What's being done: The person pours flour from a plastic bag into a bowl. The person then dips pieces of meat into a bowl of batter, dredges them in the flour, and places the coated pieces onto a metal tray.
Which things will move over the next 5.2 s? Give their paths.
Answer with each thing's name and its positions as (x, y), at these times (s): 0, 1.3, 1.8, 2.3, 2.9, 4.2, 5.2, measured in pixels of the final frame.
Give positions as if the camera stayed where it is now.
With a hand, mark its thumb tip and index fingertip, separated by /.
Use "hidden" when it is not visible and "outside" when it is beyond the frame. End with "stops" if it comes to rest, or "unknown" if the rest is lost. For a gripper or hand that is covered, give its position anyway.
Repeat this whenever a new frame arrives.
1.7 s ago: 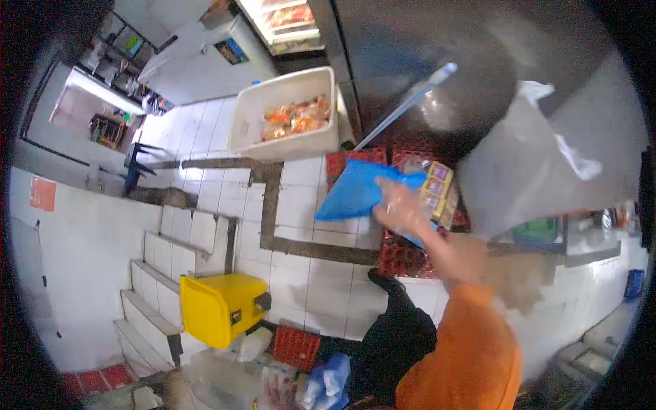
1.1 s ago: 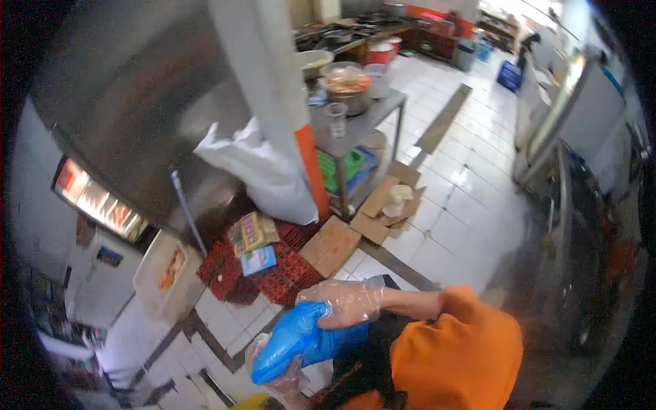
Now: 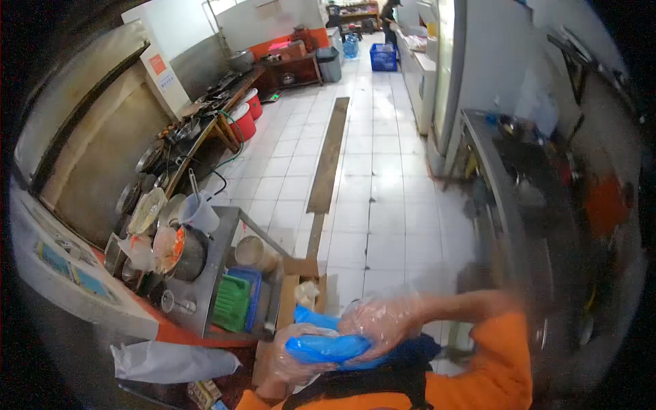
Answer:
blue plastic flour bag: (330, 345) (207, 106) (169, 117) (136, 146) (129, 168) (138, 191) (136, 197)
left hand: (341, 363)/(330, 333) (210, 108)/(205, 105) (176, 115)/(173, 116) (141, 135)/(139, 138) (130, 159)/(129, 160) (129, 191)/(135, 204) (125, 193)/(132, 200)
right hand: (354, 361)/(350, 337) (213, 102)/(206, 103) (175, 108)/(170, 113) (140, 140)/(138, 145) (130, 168)/(132, 178) (141, 192)/(142, 192) (142, 192)/(143, 188)

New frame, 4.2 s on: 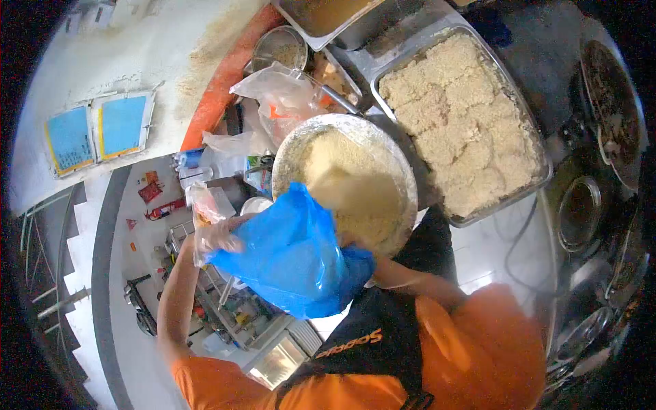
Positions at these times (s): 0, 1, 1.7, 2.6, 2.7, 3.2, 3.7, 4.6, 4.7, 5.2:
blue plastic flour bag: (290, 254) (289, 233) (277, 250) (255, 261) (254, 264) (292, 262) (291, 317) (192, 230) (187, 195) (287, 118)
left hand: (254, 248)/(266, 215) (223, 242)/(250, 224) (227, 238)/(231, 229) (209, 261)/(211, 241) (215, 265)/(215, 243) (267, 279)/(266, 257) (291, 329)/(299, 291) (222, 295)/(225, 270) (216, 297)/(218, 277) (225, 299)/(224, 289)
right hand: (333, 247)/(304, 254) (332, 246)/(302, 268) (346, 243)/(311, 253) (339, 251)/(312, 255) (336, 252)/(310, 257) (332, 273)/(324, 244) (334, 341)/(333, 329) (204, 229)/(179, 206) (188, 182)/(163, 168) (292, 107)/(291, 104)

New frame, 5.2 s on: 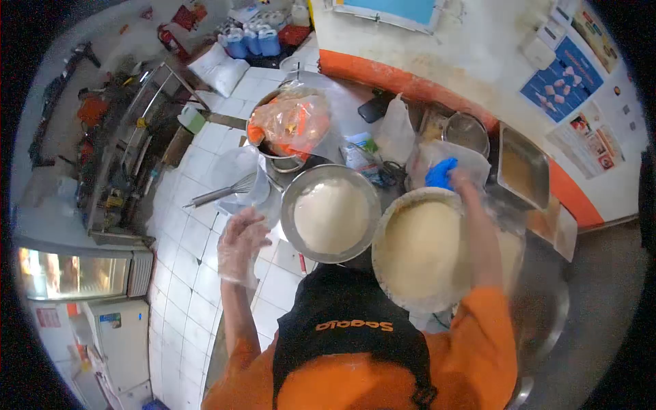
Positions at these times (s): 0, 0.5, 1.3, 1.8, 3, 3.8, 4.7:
blue plastic flour bag: (442, 174) (461, 173) stops
piece of meat: hidden hidden (284, 115) (354, 217) (358, 218) (324, 218) (331, 216)
left hand: (253, 222)/(251, 208) (292, 111)/(296, 107) (280, 110)/(272, 103) (359, 207)/(346, 199) (343, 209)/(348, 201) (319, 216)/(320, 209) (324, 203)/(320, 204)
right hand: (450, 175)/(447, 169) (504, 224)/(507, 208) (471, 273)/(474, 261) (364, 224)/(369, 206) (389, 214)/(393, 198) (420, 255)/(438, 223) (424, 256)/(451, 225)

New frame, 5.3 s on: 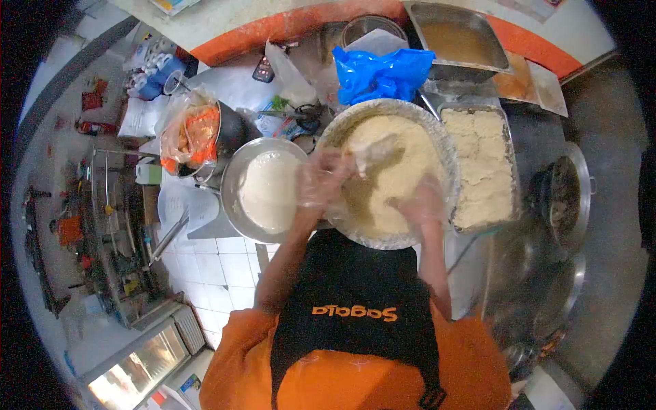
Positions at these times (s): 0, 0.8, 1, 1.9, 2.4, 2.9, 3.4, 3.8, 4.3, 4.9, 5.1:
piece of meat: (374, 153) hidden hidden (383, 170) (389, 160) (395, 150) (477, 143) (471, 150) hidden hidden hidden
left hand: (348, 162)/(340, 153) (363, 165)/(360, 137) (354, 171)/(352, 143) (349, 177)/(348, 143) (364, 171)/(356, 141) (298, 194)/(298, 158) (272, 207)/(257, 171) (252, 211)/(237, 177) (162, 166)/(158, 150) (181, 135)/(179, 135) (178, 137)/(176, 139)
right hand: (399, 196)/(416, 172) (388, 156)/(394, 131) (399, 156)/(406, 132) (386, 191)/(402, 182) (384, 170)/(392, 140) (383, 148)/(394, 138) (489, 141)/(501, 134) (487, 151)/(493, 147) (491, 149)/(496, 145) (492, 170)/(493, 165) (492, 169)/(494, 162)

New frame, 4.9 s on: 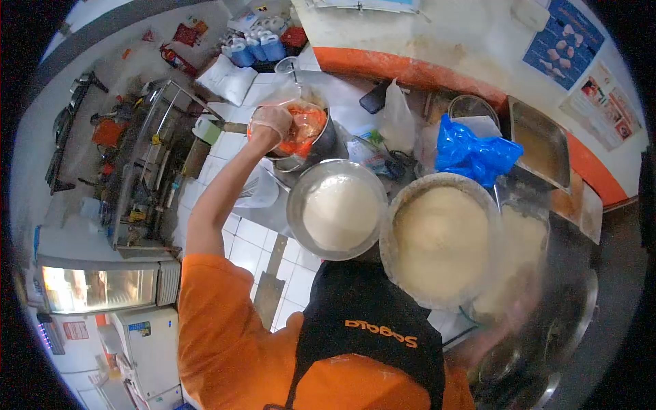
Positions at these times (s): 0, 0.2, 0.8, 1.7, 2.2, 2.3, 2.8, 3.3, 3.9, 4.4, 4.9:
piece of meat: hidden hidden (333, 139) (396, 222) (387, 212) (387, 212) (385, 223) (380, 219) (371, 215) (357, 214) (343, 216)
left hand: (283, 119)/(279, 118) (279, 118)/(274, 120) (321, 133)/(322, 117) (394, 224)/(394, 211) (375, 210)/(381, 195) (370, 210)/(378, 194) (368, 212)/(370, 193) (369, 218)/(372, 203) (368, 220)/(372, 208) (345, 208)/(350, 198) (335, 221)/(337, 215)
right hand: (524, 270)/(526, 267) (527, 269)/(529, 265) (452, 217)/(460, 201) (406, 205)/(411, 201) (382, 212)/(391, 203) (374, 214)/(386, 202) (395, 206)/(395, 199) (396, 204)/(397, 194) (373, 216)/(392, 179) (395, 216)/(413, 181) (464, 217)/(470, 205)

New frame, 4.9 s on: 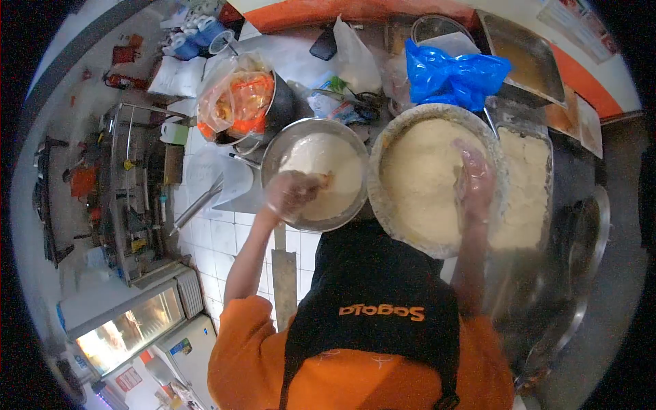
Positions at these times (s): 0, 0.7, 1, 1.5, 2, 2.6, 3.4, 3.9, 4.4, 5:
piece of meat: (323, 181) (307, 170) (306, 173) (357, 162) (432, 164) (432, 167) (432, 172) hidden hidden (488, 157)
left hand: (316, 190)/(316, 181) (291, 172)/(289, 162) (294, 171)/(293, 165) (357, 166)/(353, 148) (407, 172)/(403, 161) (411, 190)/(423, 160) (406, 176)/(401, 143) (431, 175)/(436, 145) (411, 180)/(421, 161) (381, 191)/(399, 152)
right hand: (459, 154)/(463, 138) (424, 193)/(428, 160) (427, 186)/(437, 146) (417, 200)/(428, 163) (439, 197)/(458, 182) (439, 174)/(447, 152) (439, 184)/(452, 165) (433, 199)/(445, 190) (453, 170)/(464, 157) (507, 155)/(501, 145)

